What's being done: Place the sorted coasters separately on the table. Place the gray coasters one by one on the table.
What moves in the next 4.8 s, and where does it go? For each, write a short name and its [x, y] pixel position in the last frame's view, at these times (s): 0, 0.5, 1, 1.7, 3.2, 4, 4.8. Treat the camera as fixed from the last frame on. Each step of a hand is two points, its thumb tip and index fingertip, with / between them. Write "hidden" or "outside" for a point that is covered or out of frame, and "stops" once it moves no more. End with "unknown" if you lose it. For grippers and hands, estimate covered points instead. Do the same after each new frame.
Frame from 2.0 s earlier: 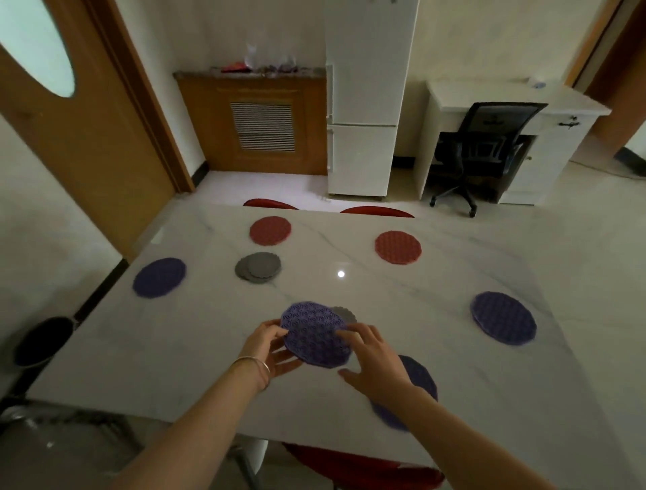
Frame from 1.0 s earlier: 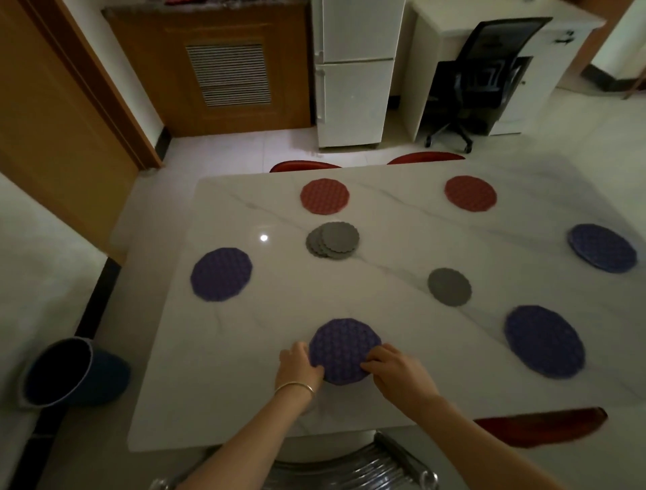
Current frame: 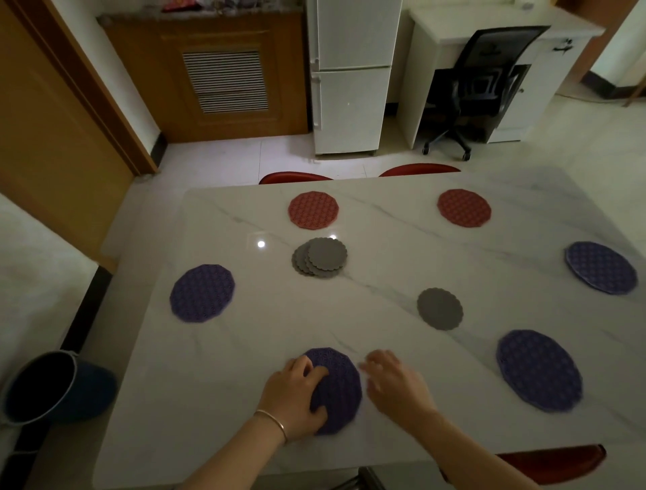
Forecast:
gray scalloped coaster: [440, 308] [436, 303] [370, 268] [284, 298] [284, 301] hidden hidden
gray scalloped coaster: [327, 254] [327, 254] [327, 254] [323, 251] [283, 296] hidden hidden
gray scalloped coaster: hidden hidden hidden hidden [314, 265] [281, 291] [283, 297]
left hand: [323, 406]/[324, 368] [333, 313]/[328, 302] [327, 287]/[332, 286] [273, 310]/[270, 298] [273, 308]/[270, 300] [272, 302]/[269, 299] [273, 309]/[266, 302]
right hand: [372, 396]/[364, 381] [428, 317]/[442, 299] [382, 286]/[371, 265] [323, 269]/[323, 245] [314, 283]/[317, 254] [285, 310]/[281, 303] [319, 258]/[319, 255]

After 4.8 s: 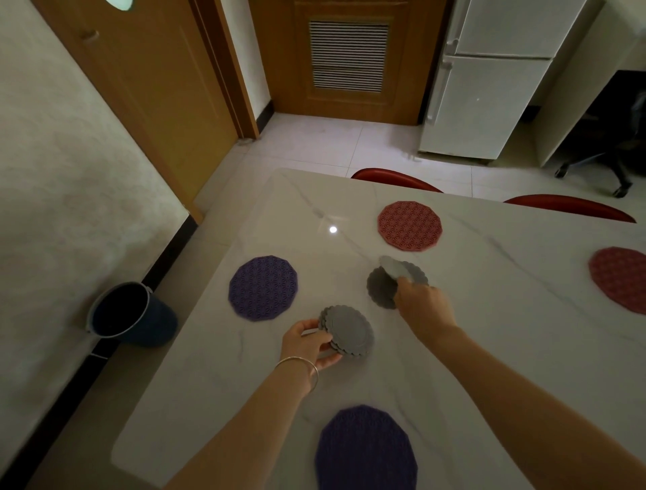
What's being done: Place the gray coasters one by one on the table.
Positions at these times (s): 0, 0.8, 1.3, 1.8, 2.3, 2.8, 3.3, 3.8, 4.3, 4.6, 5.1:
gray scalloped coaster: [396, 270] [344, 326] [346, 327] hidden hidden hidden hidden hidden hidden hidden hidden
gray scalloped coaster: hidden [399, 280] [403, 275] [344, 316] [345, 324] [343, 329] [347, 330] [364, 350] [402, 395] [398, 426] [435, 446]
gray scalloped coaster: hidden hidden [383, 287] [383, 287] [385, 283] [386, 286] [389, 290] [421, 322] [501, 453] outside outside
left hand: [332, 339]/[327, 328] [330, 332]/[326, 325] [331, 333]/[327, 325] [329, 320]/[330, 318] [331, 329]/[326, 321] [329, 336]/[323, 326] [334, 340]/[326, 332] [346, 362]/[341, 353] [383, 411]/[377, 400] [377, 436]/[373, 429] [411, 458]/[408, 447]
right hand: [403, 293]/[403, 288] [387, 306]/[390, 277] [406, 296]/[403, 290] [352, 351]/[343, 328] [376, 305]/[375, 282] [391, 300]/[384, 276] [401, 311]/[380, 286] [446, 332]/[440, 327] outside/[532, 482] outside outside

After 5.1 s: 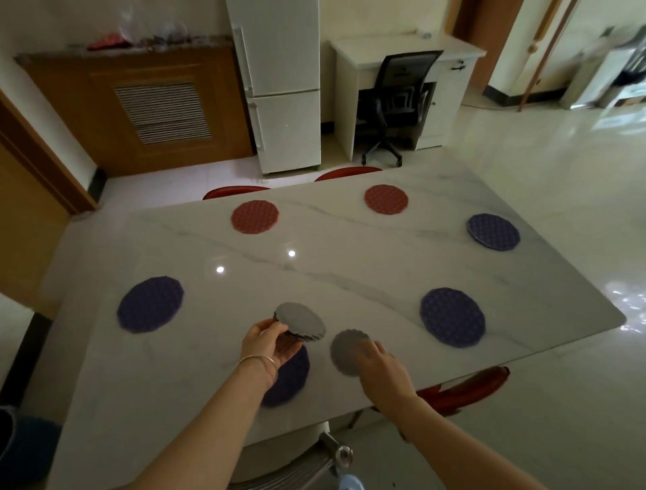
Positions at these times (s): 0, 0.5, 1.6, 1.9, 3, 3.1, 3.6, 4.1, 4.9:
gray scalloped coaster: hidden hidden [475, 253] [456, 269] [519, 202] [518, 189] [532, 166] [486, 140] [448, 173]
gray scalloped coaster: [300, 320] [399, 258] [500, 239] [515, 287] [515, 306] stops
left hand: [285, 329]/[280, 323] [390, 261]/[390, 255] [480, 250]/[471, 247] [457, 270]/[455, 264] [526, 202]/[517, 201] [527, 188]/[517, 187] [542, 163]/[532, 162] [499, 139]/[489, 137] [481, 185]/[477, 183]
right hand: [367, 371]/[354, 350] [405, 278]/[405, 258] [522, 235]/[510, 226] [542, 307]/[528, 293] [537, 209]/[535, 203] [539, 195]/[536, 190] [556, 155]/[551, 158] [509, 132]/[504, 135] [454, 154]/[453, 160]

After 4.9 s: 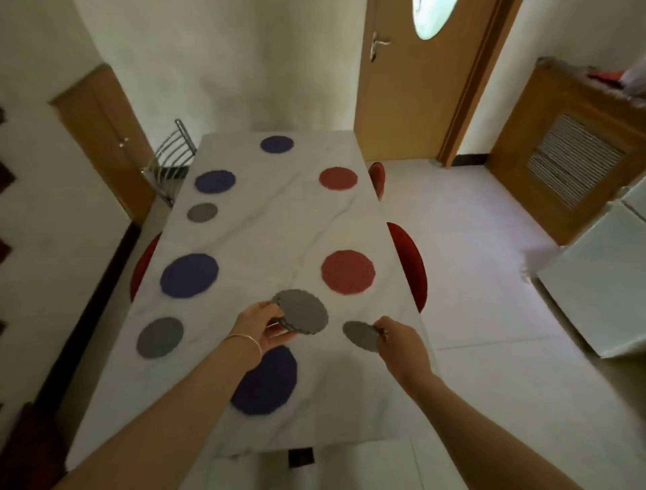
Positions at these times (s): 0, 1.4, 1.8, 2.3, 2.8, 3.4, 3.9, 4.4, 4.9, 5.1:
gray scalloped coaster: hidden hidden hidden hidden hidden hidden hidden [346, 200] [351, 217] [350, 216]
gray scalloped coaster: [301, 310] [341, 307] [391, 255] [415, 224] [378, 189] [329, 172] [333, 180] [330, 193] [337, 231] [340, 228]
gray scalloped coaster: [362, 335] [343, 375] stops
left hand: [283, 313]/[286, 307] [320, 315]/[323, 304] [383, 264]/[378, 249] [418, 232]/[410, 221] [383, 191]/[374, 186] [338, 171]/[330, 170] [346, 181]/[338, 181] [353, 214]/[346, 210] [358, 231]/[350, 229] [357, 228]/[349, 227]
right hand: [382, 332]/[375, 333] [358, 311]/[362, 296] [407, 258]/[410, 246] [435, 219]/[427, 201] [400, 188]/[388, 185] [353, 161]/[346, 164] [353, 164]/[349, 167] [339, 175]/[336, 181] [355, 222]/[347, 231] [359, 220]/[352, 228]

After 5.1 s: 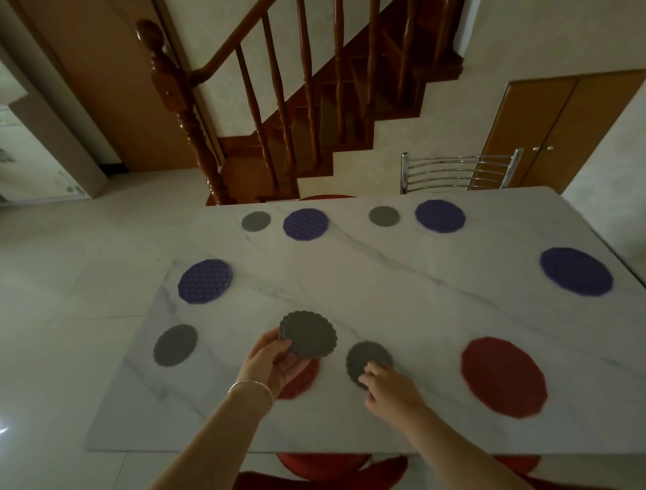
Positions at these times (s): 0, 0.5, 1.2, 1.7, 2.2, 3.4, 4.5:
gray scalloped coaster: hidden hidden [591, 265] [586, 289] [551, 306] [622, 206] [543, 214]
gray scalloped coaster: [308, 334] [359, 306] [620, 254] outside [626, 368] [644, 332] hidden
left hand: [292, 347]/[291, 334] [342, 318]/[348, 305] [579, 264]/[582, 255] [567, 300]/[573, 291] [537, 317]/[539, 309] [618, 217]/[612, 202] [546, 228]/[543, 227]
right hand: [371, 389]/[365, 380] [356, 327]/[366, 300] [645, 267]/[644, 261] outside outside [640, 209]/[641, 206] [559, 236]/[551, 231]

